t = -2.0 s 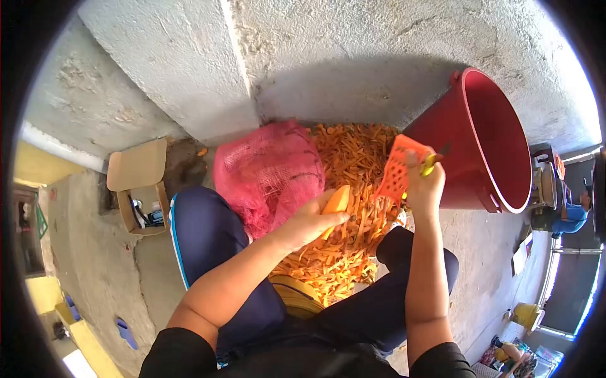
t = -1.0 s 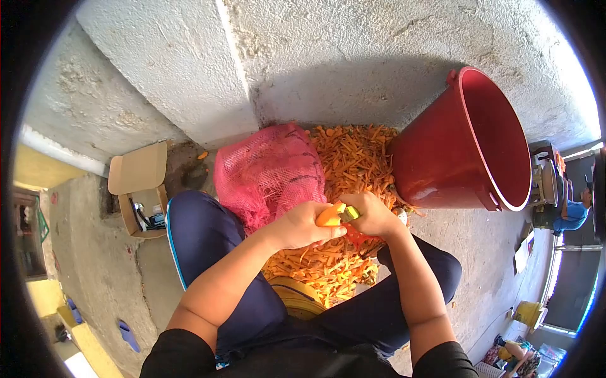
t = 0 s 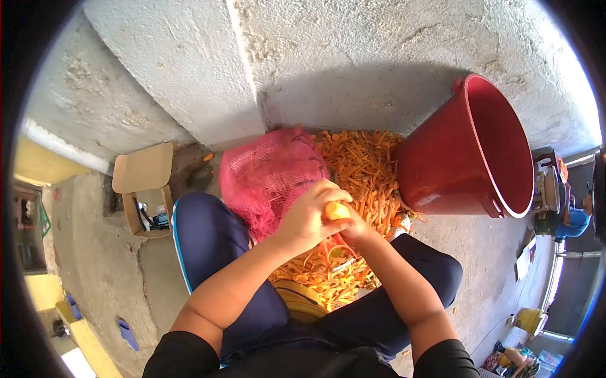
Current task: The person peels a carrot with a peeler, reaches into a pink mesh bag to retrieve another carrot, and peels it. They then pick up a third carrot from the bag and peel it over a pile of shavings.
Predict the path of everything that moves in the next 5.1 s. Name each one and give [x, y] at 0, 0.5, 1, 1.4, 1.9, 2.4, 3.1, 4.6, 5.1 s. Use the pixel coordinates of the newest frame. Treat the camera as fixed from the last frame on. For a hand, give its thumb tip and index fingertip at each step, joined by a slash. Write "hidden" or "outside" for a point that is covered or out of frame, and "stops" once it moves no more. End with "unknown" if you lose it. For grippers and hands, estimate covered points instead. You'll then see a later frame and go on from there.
peeled carrot: [336, 212] [326, 190] [323, 192] [329, 202] [321, 192] [328, 201] [323, 244] hidden hidden
orange plastic peeler: [336, 249] [347, 222] [348, 236] [334, 243] [346, 243] [353, 244] [344, 275] [376, 208] [373, 199]
small knife with yellow-green handle: [355, 200] [359, 191] [343, 201] [343, 203] [342, 204] [348, 208] hidden [360, 181] [361, 175]
left hand: [351, 223]/[348, 200] [331, 204]/[327, 184] [325, 205]/[319, 180] [336, 217]/[329, 190] [324, 205]/[318, 182] [329, 216]/[326, 192] [323, 242]/[323, 233] [283, 223]/[280, 223] [283, 206]/[277, 205]
right hand: [322, 209]/[313, 201] [346, 193]/[346, 196] [342, 207]/[347, 209] [325, 214]/[328, 213] [335, 208]/[342, 212] [339, 210]/[347, 214] [327, 257]/[323, 252] [363, 187]/[368, 188] [361, 180]/[368, 181]

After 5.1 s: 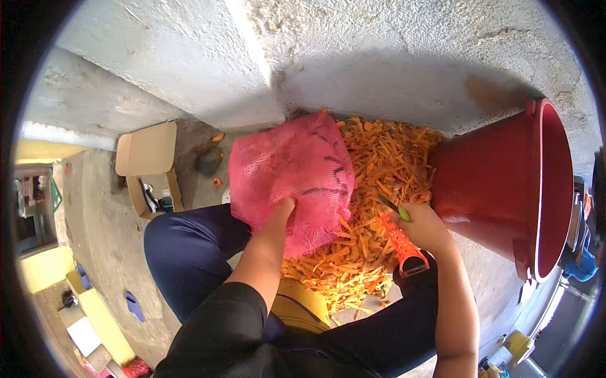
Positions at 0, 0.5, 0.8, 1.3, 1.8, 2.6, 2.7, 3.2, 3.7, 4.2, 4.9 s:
large carrot: hidden hidden hidden [300, 232] [299, 342] [312, 284] [321, 290] [334, 296] [337, 306] [336, 285] [344, 296]
orange plastic peeler: [403, 245] [406, 243] [406, 248] [412, 254] [439, 284] [392, 291] [383, 292] [353, 295] [408, 264] [459, 251] [410, 253]
small knife with yellow-green handle: [396, 209] [398, 208] [399, 211] [417, 229] [469, 263] [437, 273] [435, 279] [412, 280] [461, 260] [504, 261] [456, 253]
pink mesh bag: [291, 181] [290, 181] [290, 184] [290, 198] [263, 292] stops
left hand: [299, 203]/[292, 201] [282, 193]/[274, 193] [284, 220]/[275, 220] [307, 235]/[293, 244] [271, 354]/[279, 330] [313, 251]/[333, 259] [325, 253]/[344, 269] [334, 244]/[363, 247] [346, 268]/[360, 289] [340, 258]/[360, 270] [349, 271]/[366, 283]
right hand: [395, 218]/[403, 217] [396, 215]/[408, 220] [398, 219]/[409, 223] [409, 239]/[417, 236] [454, 262]/[445, 259] [403, 273]/[395, 262] [401, 273]/[397, 262] [371, 275]/[376, 260] [437, 249]/[443, 238] [484, 238]/[480, 242] [436, 239]/[448, 233]

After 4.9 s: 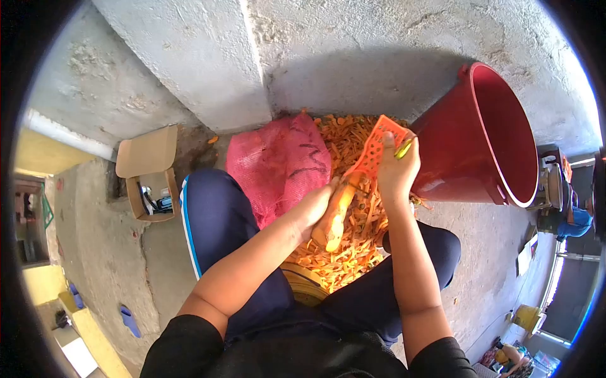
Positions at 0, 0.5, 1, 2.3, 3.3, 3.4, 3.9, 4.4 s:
large carrot: [337, 212] [324, 202] [327, 188] [308, 140] [298, 137] [297, 137] [307, 138] [325, 144]
orange plastic peeler: [376, 151] [408, 148] [399, 153] [329, 222] [363, 205] [355, 209] [366, 203] [383, 194]
small knife with yellow-green handle: [408, 144] [441, 141] [434, 143] [321, 190] [367, 227] [358, 231] [372, 208] [392, 171]
left hand: [337, 185]/[352, 197] [320, 172]/[330, 173] [320, 166]/[318, 167] [286, 143]/[290, 119] [269, 144]/[277, 135] [276, 147]/[283, 138] [288, 150]/[297, 145] [321, 171]/[311, 152]
right hand: [388, 133]/[398, 133] [420, 132]/[419, 133] [413, 136]/[412, 137] [332, 200]/[339, 193] [352, 210]/[346, 209] [352, 214]/[343, 212] [346, 237]/[347, 241] [383, 177]/[393, 177]

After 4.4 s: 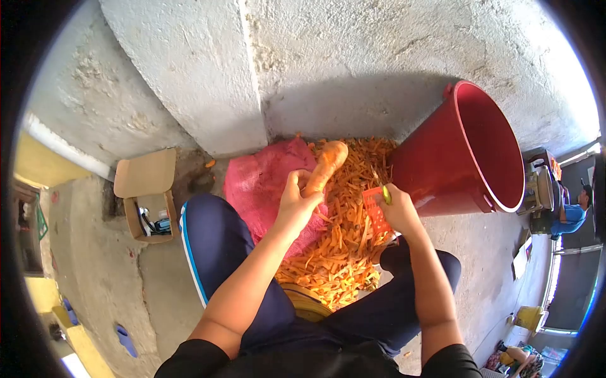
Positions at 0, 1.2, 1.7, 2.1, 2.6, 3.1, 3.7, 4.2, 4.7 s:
large carrot: [324, 169] [341, 181] [334, 200] [328, 182] [309, 163] [307, 203] [311, 192] [314, 193] [327, 197]
orange plastic peeler: [378, 212] [364, 204] [387, 187] [363, 211] [359, 206] [357, 202] [361, 195] [359, 194] [361, 187]
small knife with yellow-green handle: [384, 191] [359, 179] [397, 167] [383, 173] [362, 183] [363, 177] [371, 171] [369, 169] [376, 161]
left hand: [321, 194]/[311, 177] [335, 200]/[329, 185] [328, 215]/[320, 201] [315, 193]/[313, 171] [276, 160]/[292, 175] [291, 163]/[304, 175] [307, 168]/[317, 172] [317, 177]/[326, 178] [327, 191]/[330, 178]
right hand: [377, 197]/[386, 196] [369, 187]/[376, 180] [394, 174]/[395, 178] [356, 187]/[356, 188] [353, 190]/[359, 194] [352, 186]/[356, 191] [359, 179]/[358, 183] [358, 178]/[357, 183] [362, 168]/[358, 171]

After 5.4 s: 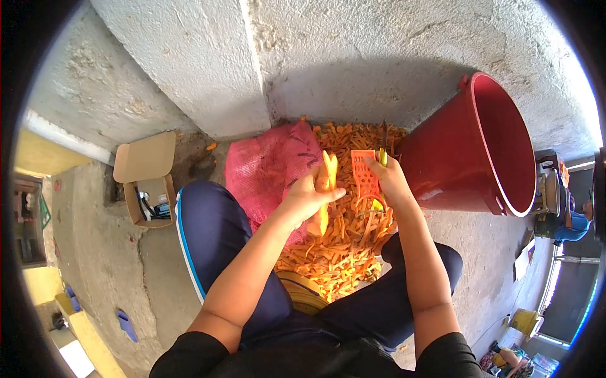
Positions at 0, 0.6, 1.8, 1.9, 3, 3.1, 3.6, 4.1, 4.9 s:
large carrot: [323, 193] [323, 199] [326, 213] [325, 212] [327, 205] [326, 220] [329, 207] [327, 224] [329, 229]
orange plastic peeler: [366, 179] [354, 175] [345, 176] [347, 175] [359, 169] [349, 177] [412, 139] [359, 171] [362, 179]
small knife with yellow-green handle: [383, 151] [382, 153] [375, 164] [377, 164] [391, 161] [379, 166] [437, 141] [388, 165] [389, 174]
left hand: [340, 189]/[335, 168] [330, 171]/[347, 177] [324, 169]/[343, 173] [324, 167]/[345, 172] [327, 176]/[345, 183] [329, 175]/[348, 183] [331, 182]/[347, 190] [334, 185]/[351, 196] [338, 186]/[355, 196]
right hand: [368, 159]/[365, 162] [354, 160]/[351, 156] [352, 159]/[349, 155] [354, 160]/[350, 155] [367, 153]/[364, 147] [356, 158]/[353, 152] [421, 127]/[418, 135] [367, 158]/[372, 161] [369, 163]/[378, 173]

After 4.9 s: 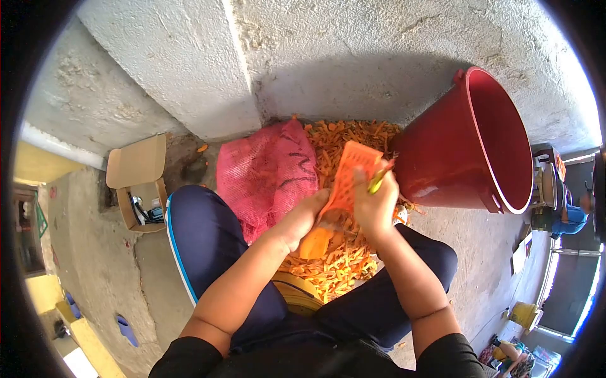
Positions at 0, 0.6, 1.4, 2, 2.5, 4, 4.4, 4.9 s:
large carrot: [319, 234] [323, 216] [319, 213] [323, 221] [319, 210] [318, 203] [325, 229] [340, 219]
orange plastic peeler: [351, 182] [359, 175] [351, 177] [403, 147] [372, 160] [353, 173] [332, 195] [401, 139]
small knife with yellow-green handle: [381, 177] [395, 165] [389, 166] [430, 147] [405, 152] [393, 160] [361, 182] [424, 141]
left hand: [327, 189]/[345, 199] [321, 190]/[339, 201] [318, 189]/[341, 201] [324, 192]/[342, 214] [321, 189]/[338, 203] [315, 181]/[334, 189] [318, 183]/[338, 188] [331, 198]/[347, 211]
right hand: [359, 165]/[368, 175] [366, 159]/[363, 151] [359, 161]/[356, 156] [414, 135]/[412, 135] [381, 145]/[379, 143] [359, 157]/[357, 154] [335, 177]/[344, 178] [409, 127]/[411, 133]

